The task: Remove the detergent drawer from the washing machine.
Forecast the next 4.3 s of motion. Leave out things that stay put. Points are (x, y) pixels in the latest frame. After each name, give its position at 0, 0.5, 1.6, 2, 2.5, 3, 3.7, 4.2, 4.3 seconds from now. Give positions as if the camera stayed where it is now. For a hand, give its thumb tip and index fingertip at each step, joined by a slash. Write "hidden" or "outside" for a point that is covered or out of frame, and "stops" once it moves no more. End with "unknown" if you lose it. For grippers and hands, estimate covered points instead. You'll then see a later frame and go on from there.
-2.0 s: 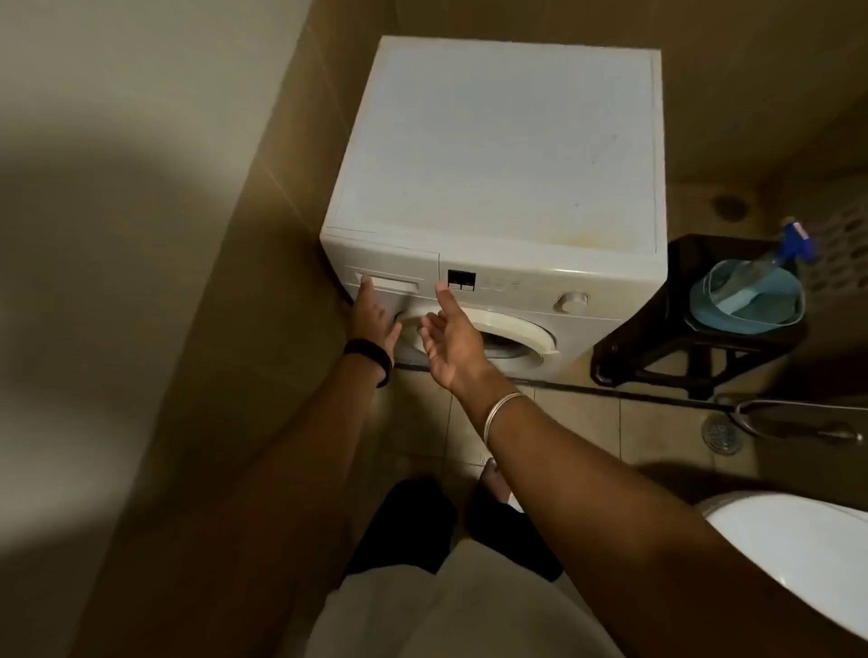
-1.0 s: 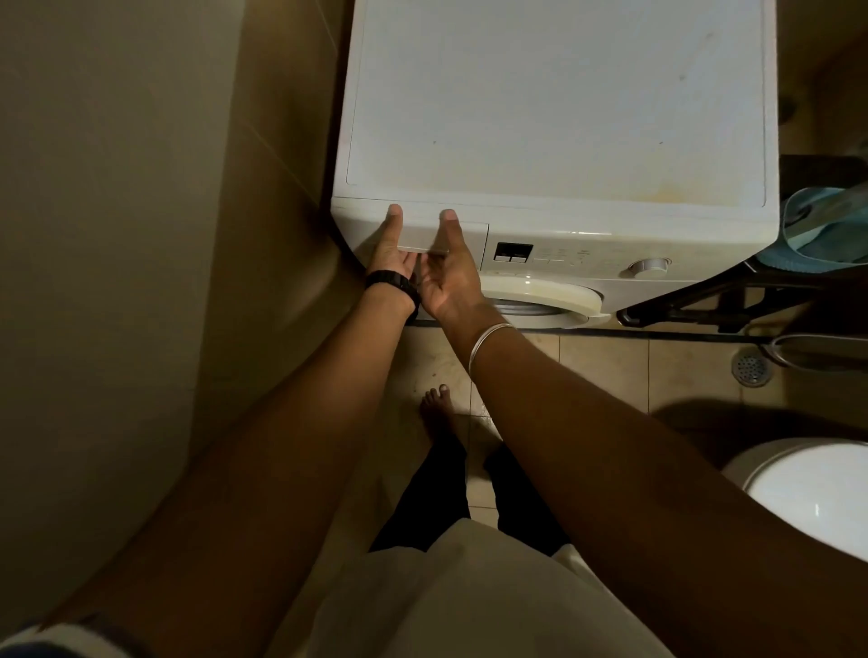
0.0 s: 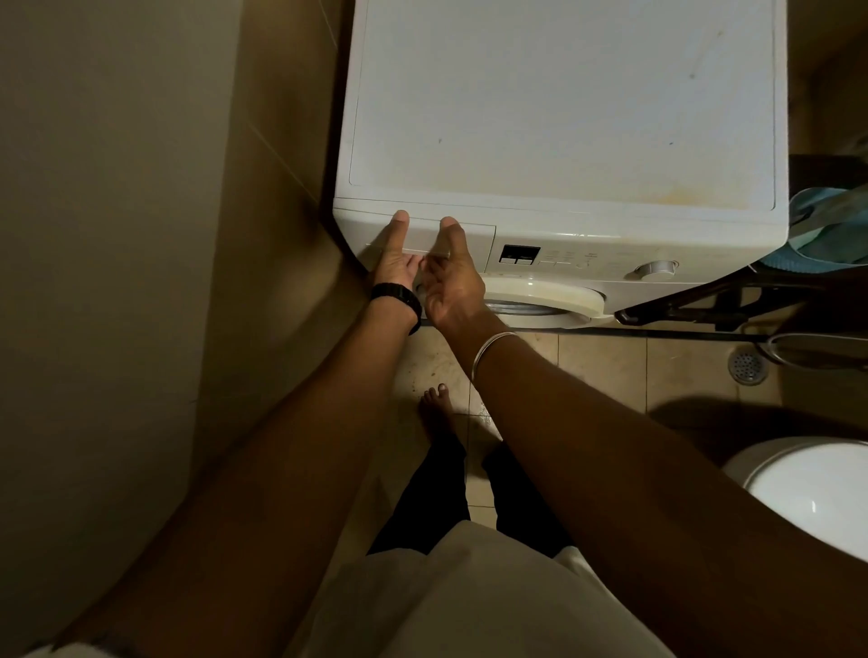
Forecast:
white detergent drawer: (422, 240) (419, 250) (412, 284) (413, 283) (402, 287) (403, 286) (409, 314) (414, 310) (418, 288)
blue plastic insert: hidden hidden (419, 251) (418, 251) (420, 248) (420, 246) (419, 280) (424, 259) (423, 231)
left hand: (410, 219)/(419, 251) (413, 246)/(408, 272) (401, 315)/(403, 334) (394, 317)/(399, 333) (399, 317)/(396, 328) (397, 318)/(398, 325) (392, 365)/(393, 368) (397, 371)/(409, 382) (399, 356)/(400, 353)
right hand: (438, 223)/(431, 250) (434, 256)/(428, 275) (429, 329)/(419, 337) (456, 339)/(450, 353) (417, 289)/(422, 240) (416, 290)/(417, 255) (407, 327)/(416, 291) (431, 339)/(430, 258) (437, 316)/(447, 221)

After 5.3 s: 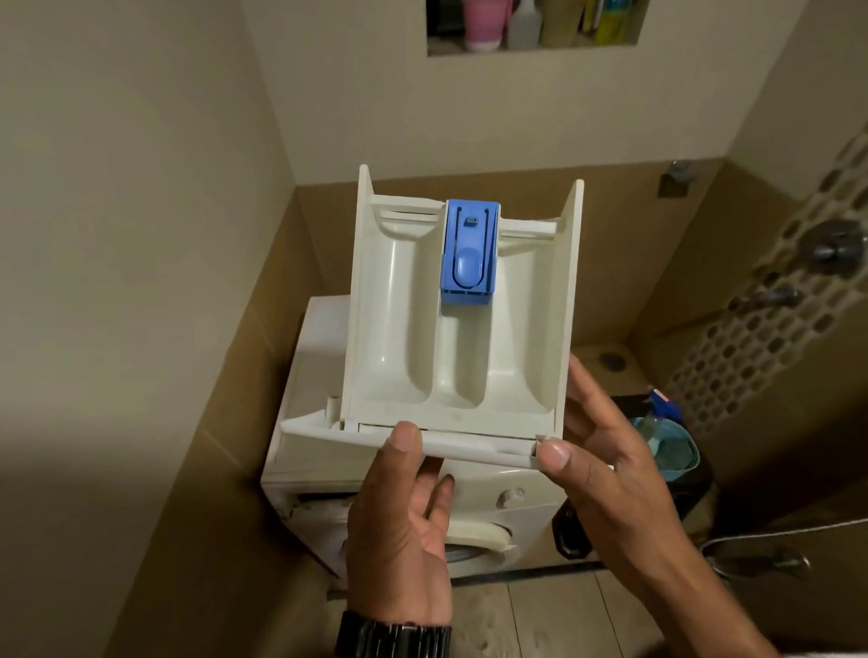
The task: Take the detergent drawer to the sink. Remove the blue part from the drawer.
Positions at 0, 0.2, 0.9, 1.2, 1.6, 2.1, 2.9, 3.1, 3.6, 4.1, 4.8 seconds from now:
white detergent drawer: (461, 326) (547, 298) (849, 283) outside outside hidden hidden hidden hidden hidden hidden
blue plastic insert: (469, 250) (565, 209) outside outside outside hidden hidden hidden hidden hidden hidden
left hand: (424, 456)/(404, 408) (509, 485)/(458, 400) (775, 456)/(637, 325) outside/(744, 325) outside unknown
right hand: (534, 454)/(550, 350) (634, 447)/(632, 333) outside outside outside unknown

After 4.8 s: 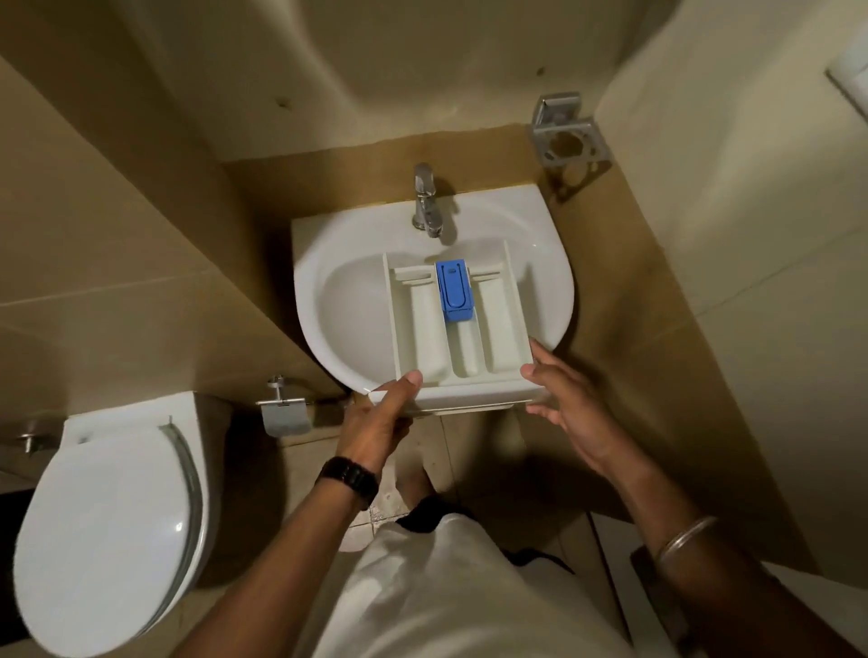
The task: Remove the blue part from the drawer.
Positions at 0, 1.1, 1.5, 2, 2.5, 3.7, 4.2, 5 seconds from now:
white detergent drawer: (458, 332) (461, 311) (461, 311) (460, 318) (452, 293) (440, 287) (440, 282) (454, 261)
blue plastic insert: (454, 290) (462, 269) (459, 270) (459, 275) (448, 254) (426, 255) (403, 228) (397, 199)
left hand: (428, 378)/(424, 399) (430, 322)/(425, 344) (426, 329)/(426, 348) (427, 335)/(427, 356) (424, 310)/(429, 338) (414, 309)/(416, 337) (417, 308)/(421, 329) (418, 331)/(418, 341)
right hand: (525, 367)/(522, 335) (474, 300)/(459, 289) (468, 298)/(472, 298) (466, 315)/(479, 307) (464, 291)/(472, 284) (443, 276)/(447, 268) (411, 250)/(420, 245) (366, 207)/(374, 210)

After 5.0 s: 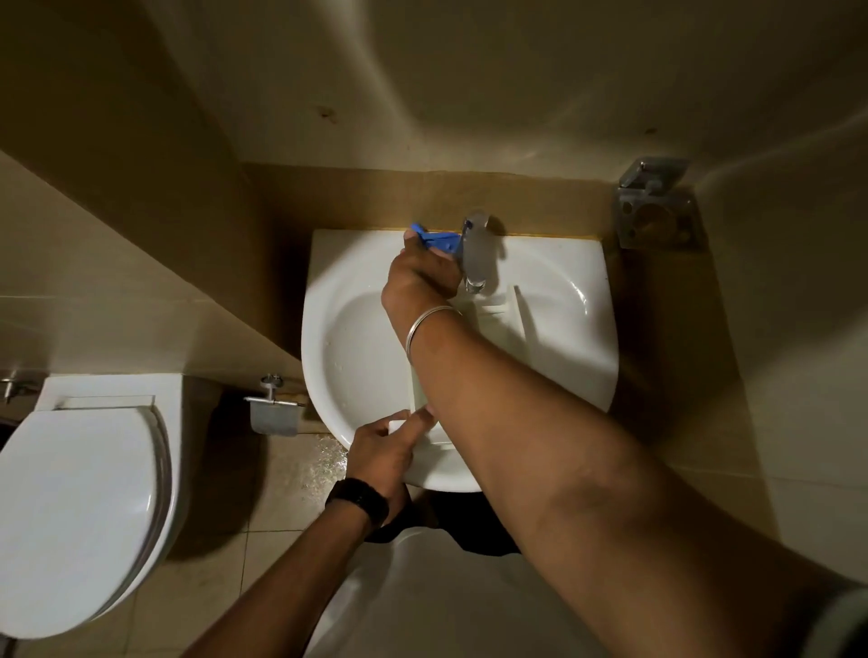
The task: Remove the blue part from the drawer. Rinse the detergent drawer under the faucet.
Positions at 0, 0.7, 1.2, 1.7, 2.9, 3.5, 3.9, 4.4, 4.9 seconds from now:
white detergent drawer: (491, 339) (459, 368) (485, 375) (501, 381) (486, 361) (496, 364) (497, 367) stops
left hand: (430, 415)/(428, 428) (433, 395)/(428, 418) (424, 394)/(429, 405) (434, 321)/(424, 310) (508, 238)/(499, 236) (496, 250)/(479, 208) (461, 328)/(457, 320) (465, 300)/(457, 308) (485, 302)/(455, 316)
right hand: (400, 239)/(410, 244) (440, 301)/(450, 325) (534, 361)/(547, 362) (545, 390)/(537, 373) (505, 385)/(525, 357) (517, 388)/(535, 359) (515, 385)/(531, 357) (507, 386)/(513, 363) (509, 387)/(517, 364)

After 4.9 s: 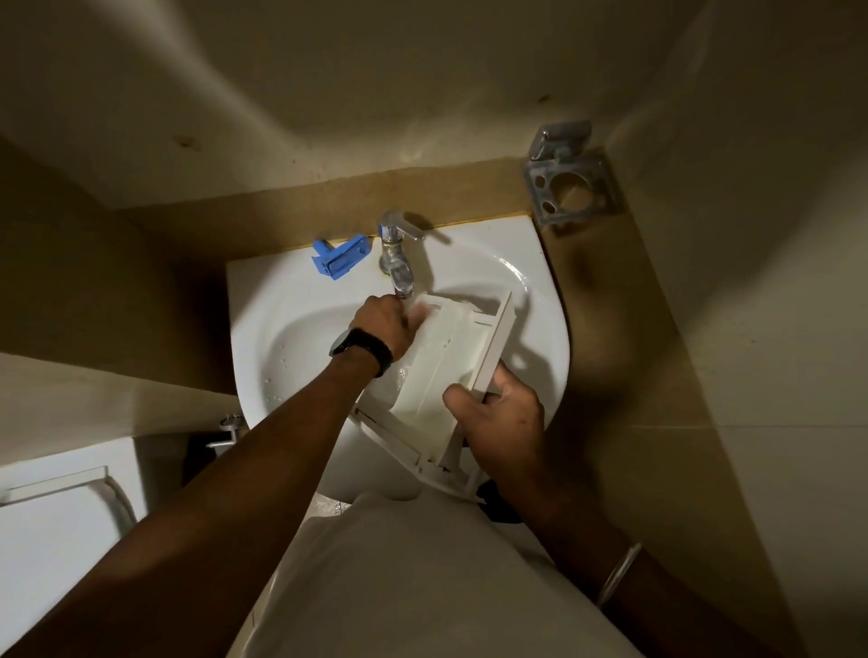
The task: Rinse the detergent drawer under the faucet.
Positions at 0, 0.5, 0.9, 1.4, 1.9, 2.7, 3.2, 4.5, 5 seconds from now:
white detergent drawer: (434, 380) (446, 370) (436, 369) (435, 373) (428, 373) (444, 367) (450, 365) (424, 369) (420, 370)
left hand: (423, 303)/(397, 323) (407, 352)/(415, 326) (418, 304)/(393, 322) (422, 311)/(395, 326) (392, 335)/(406, 315) (407, 350)/(391, 356) (351, 333)/(337, 326) (379, 353)/(369, 331) (378, 360)/(363, 332)
right hand: (453, 394)/(457, 368) (469, 382)/(480, 349) (455, 386)/(466, 349) (458, 388)/(459, 358) (469, 381)/(463, 357) (482, 367)/(484, 340) (485, 392)/(497, 360) (377, 353)/(383, 367) (391, 351)/(395, 362)

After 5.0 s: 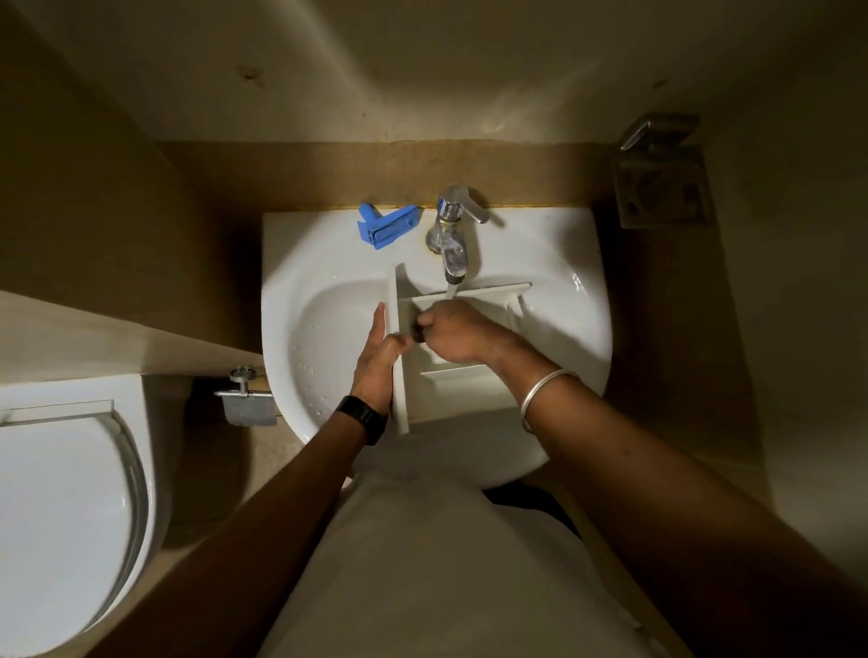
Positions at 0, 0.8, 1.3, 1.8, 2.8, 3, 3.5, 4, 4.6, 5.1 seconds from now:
white detergent drawer: (454, 360) (462, 352) (460, 360) (467, 353) (459, 355) (451, 355) (461, 361) (479, 370) (481, 372) (473, 351)
left hand: (414, 345)/(397, 310) (417, 333)/(393, 299) (416, 344)/(392, 303) (416, 336)/(395, 297) (413, 336)/(397, 293) (403, 337)/(385, 289) (413, 330)/(423, 322) (430, 333)/(445, 327) (433, 332)/(448, 330) (441, 343)/(382, 295)
right hand: (428, 336)/(429, 347) (438, 327)/(443, 303) (431, 341)/(450, 299) (425, 332)/(433, 291) (418, 335)/(422, 291) (478, 307)/(493, 275) (451, 334)/(432, 312) (475, 342)/(435, 300) (486, 339)/(438, 310) (497, 329)/(486, 335)

